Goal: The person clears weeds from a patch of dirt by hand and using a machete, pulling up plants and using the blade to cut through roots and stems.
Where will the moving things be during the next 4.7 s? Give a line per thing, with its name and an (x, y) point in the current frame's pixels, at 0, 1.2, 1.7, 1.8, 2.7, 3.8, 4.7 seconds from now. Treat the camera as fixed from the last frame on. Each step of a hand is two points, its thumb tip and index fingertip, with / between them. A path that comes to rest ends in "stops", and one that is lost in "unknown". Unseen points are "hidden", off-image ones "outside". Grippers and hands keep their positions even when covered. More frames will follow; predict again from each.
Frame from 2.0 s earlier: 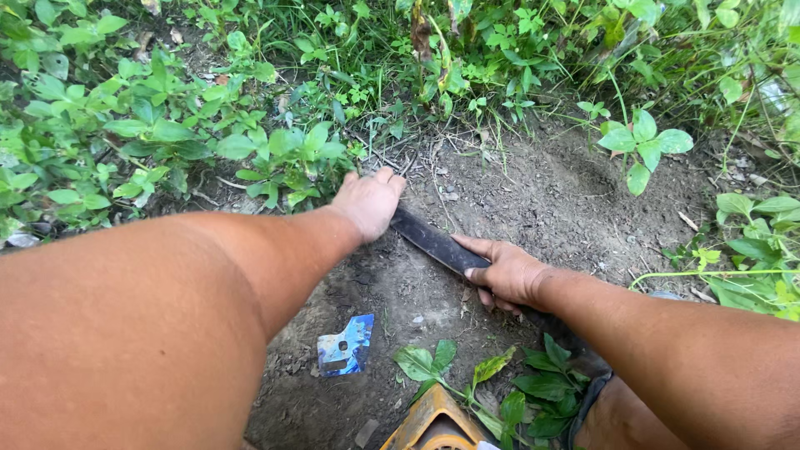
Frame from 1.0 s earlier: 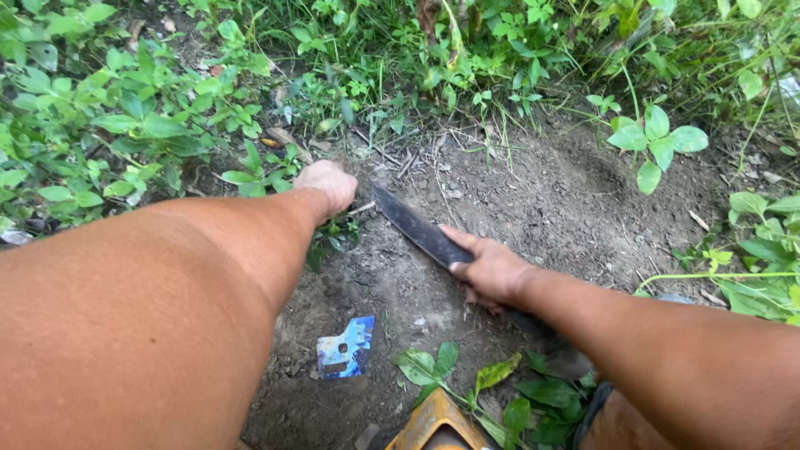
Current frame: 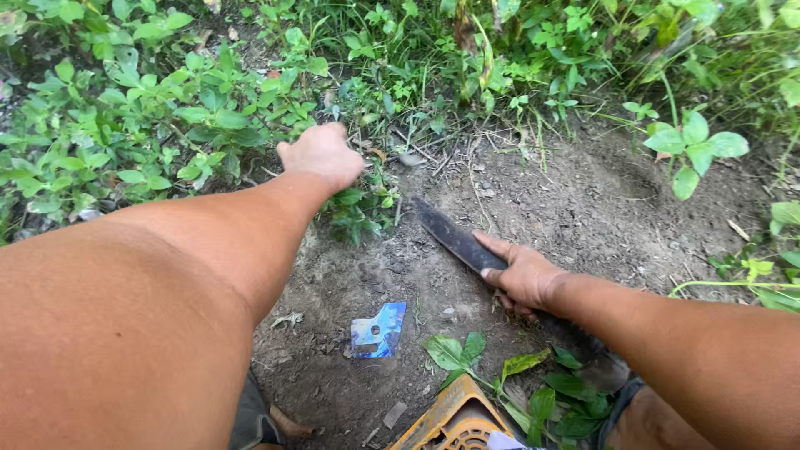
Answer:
machete with black handle: (492, 266) (520, 255) (505, 263) (502, 276) (502, 261) (477, 261) (467, 250)
bunch of green weeds with roots: (356, 206) (358, 230) (358, 233) (356, 229) (341, 156) (356, 225) (352, 257)
left hand: (347, 160)/(344, 147) (386, 216)/(375, 210) (372, 208)/(377, 197) (370, 207)/(375, 192) (401, 200)/(394, 182) (392, 190)/(381, 177) (369, 204)/(354, 213)
right hand: (485, 277)/(475, 232) (507, 259)/(501, 216) (493, 278)/(490, 233) (496, 288)/(479, 246) (494, 272)/(482, 231) (467, 273)/(454, 231) (458, 261)/(444, 220)

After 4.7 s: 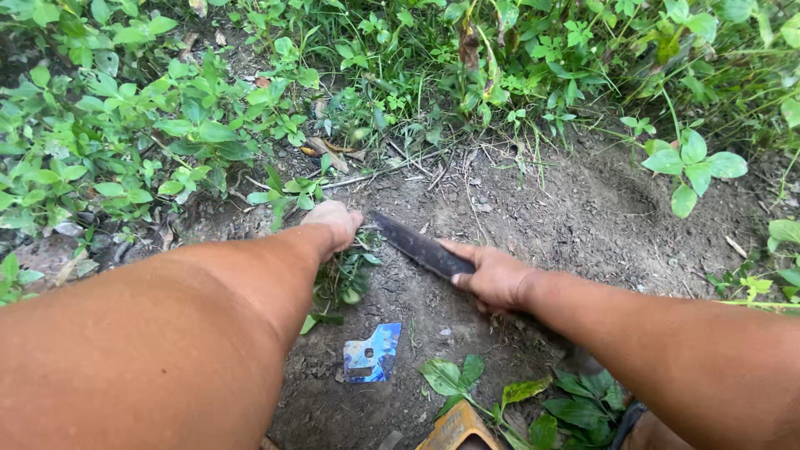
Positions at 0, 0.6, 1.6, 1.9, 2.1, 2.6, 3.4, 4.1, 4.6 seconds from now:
machete with black handle: (462, 270) (497, 228) (487, 258) (496, 253) (511, 251) (505, 273) (495, 249) (464, 270) (501, 244)
bunch of green weeds with roots: (342, 273) (344, 276) (319, 218) (333, 251) (360, 281) (318, 256) (329, 310) (336, 265) (374, 225)
left hand: (360, 218)/(345, 226) (355, 221)/(339, 232) (286, 138)/(291, 158) (358, 204)/(323, 208) (394, 248)/(347, 234) (329, 211)/(316, 222) (356, 260)/(332, 257) (346, 254)/(345, 236) (393, 195)/(404, 186)
right hand: (453, 282)/(439, 238) (483, 231)/(495, 185) (472, 264)/(473, 217) (482, 262)/(483, 214) (497, 255)/(498, 208) (493, 281)/(486, 240) (482, 257)/(480, 212) (461, 285)/(449, 240) (488, 249)/(489, 206)

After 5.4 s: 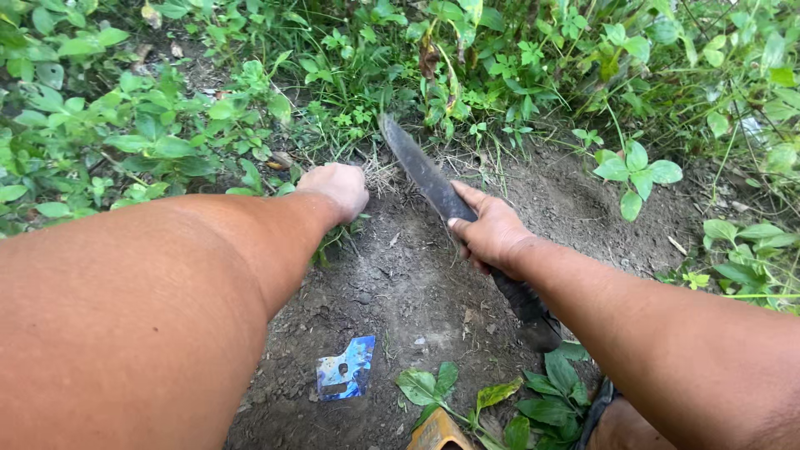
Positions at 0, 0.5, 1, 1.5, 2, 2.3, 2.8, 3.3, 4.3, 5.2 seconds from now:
machete with black handle: (465, 220) (448, 228) (451, 240) (452, 260) (442, 245) (428, 247) (425, 256) (421, 222) (401, 220) (390, 259)
bunch of green weeds with roots: (340, 225) (336, 225) (326, 279) (316, 246) (325, 238) (246, 298) (311, 247) (293, 216) (286, 235) (237, 242)
left hand: (358, 195)/(351, 192) (347, 202)/(348, 201) (341, 270)/(334, 263) (336, 217)/(325, 206) (320, 224)/(335, 208) (253, 271)/(250, 263) (321, 226)/(321, 210) (284, 197)/(287, 191) (280, 189)/(271, 197) (249, 235)/(240, 236)
right hand: (454, 229)/(453, 184) (440, 234)/(415, 182) (447, 249)/(432, 203) (445, 270)/(435, 229) (431, 255)/(423, 210) (422, 257)/(413, 214) (417, 267)/(406, 224) (409, 232)/(403, 191) (393, 221)/(395, 178) (387, 247)/(383, 200)

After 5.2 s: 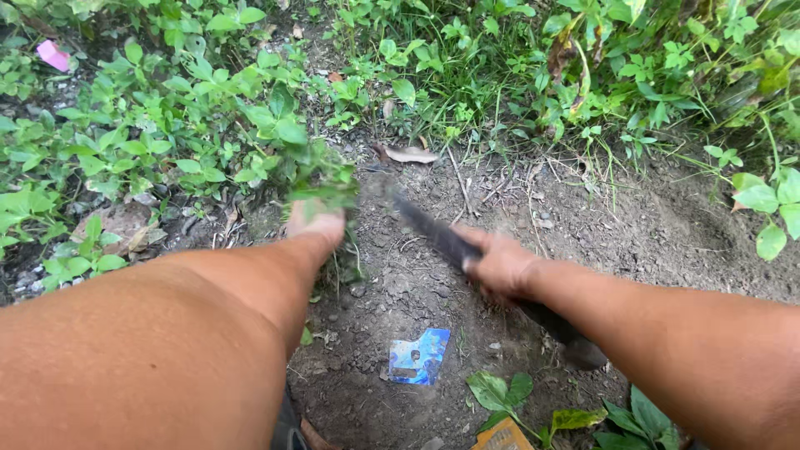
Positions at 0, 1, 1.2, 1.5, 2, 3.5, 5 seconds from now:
machete with black handle: (475, 260) (507, 255) (504, 257) (536, 228) (458, 293) (462, 236) (555, 250)
bunch of green weeds with roots: (328, 219) (340, 254) (382, 242) (466, 253) (327, 283) (344, 302) hidden
left hand: (339, 214)/(330, 214) (335, 220)/(322, 215) (371, 223)/(358, 217) (459, 220)/(445, 219) (309, 261)/(293, 266) (372, 268)/(366, 267) (308, 272)/(312, 267)
right hand: (475, 248)/(477, 199) (496, 265)/(494, 214) (490, 270)/(483, 221) (520, 237)/(529, 184) (459, 311)/(431, 272) (447, 248)/(444, 197) (540, 262)/(539, 201)

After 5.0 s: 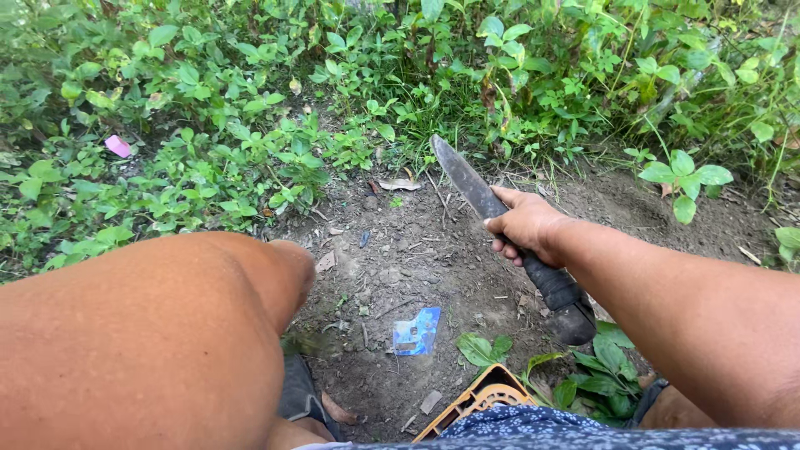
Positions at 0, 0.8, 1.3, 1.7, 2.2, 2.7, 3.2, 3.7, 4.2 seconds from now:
machete with black handle: (500, 219) (542, 219) (597, 251) (600, 246) (590, 249) (582, 235) (521, 238) (467, 227) (449, 240)
left hand: (320, 276)/(324, 275) (445, 244)/(423, 237) (526, 228)/(512, 232) (523, 238)/(511, 236) (517, 216)/(521, 220) (505, 197)/(503, 201) (529, 201)/(523, 230) (476, 220)/(470, 246) (457, 235)/(454, 247)
right hand: (488, 226)/(485, 188) (519, 209)/(523, 215) (579, 241)/(577, 244) (587, 247)/(595, 221) (577, 254)/(588, 227) (569, 234)/(581, 207) (513, 247)/(513, 232) (507, 199)/(501, 193) (526, 190)/(522, 185)

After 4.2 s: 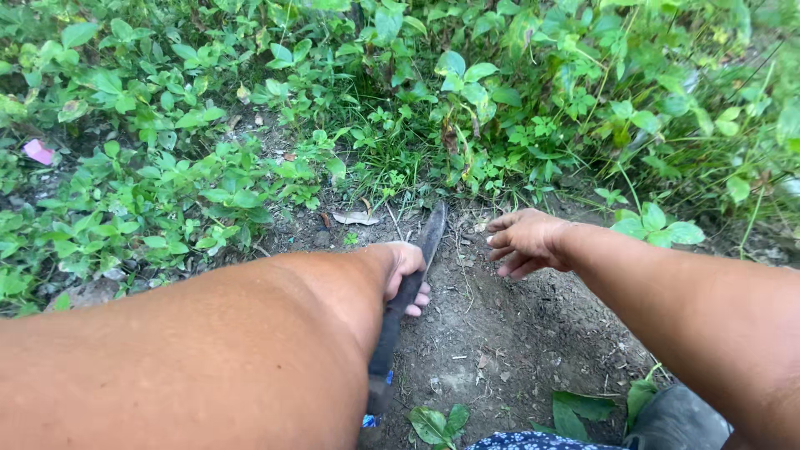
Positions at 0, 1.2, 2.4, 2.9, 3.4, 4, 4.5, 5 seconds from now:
machete with black handle: (410, 283) (391, 261) (351, 252) (361, 259) (385, 274) (408, 252) (420, 248) (420, 247)
tall weed with withered brown and yellow leaves: (454, 140) (454, 140) (454, 140) (473, 120) (515, 194) (557, 268) (551, 271) (549, 280)
left hand: (419, 278)/(415, 290) (364, 259)/(358, 253) (352, 244)/(346, 242) (364, 248)/(358, 244) (390, 266)/(383, 278) (419, 236)/(414, 251) (425, 242)/(421, 253) (432, 236)/(425, 243)
right hand: (491, 241)/(488, 230) (460, 254)/(447, 227) (413, 214)/(403, 183) (422, 213)/(410, 177) (494, 211)/(497, 203) (533, 235)/(521, 231) (523, 238)/(505, 231) (515, 238)/(504, 233)

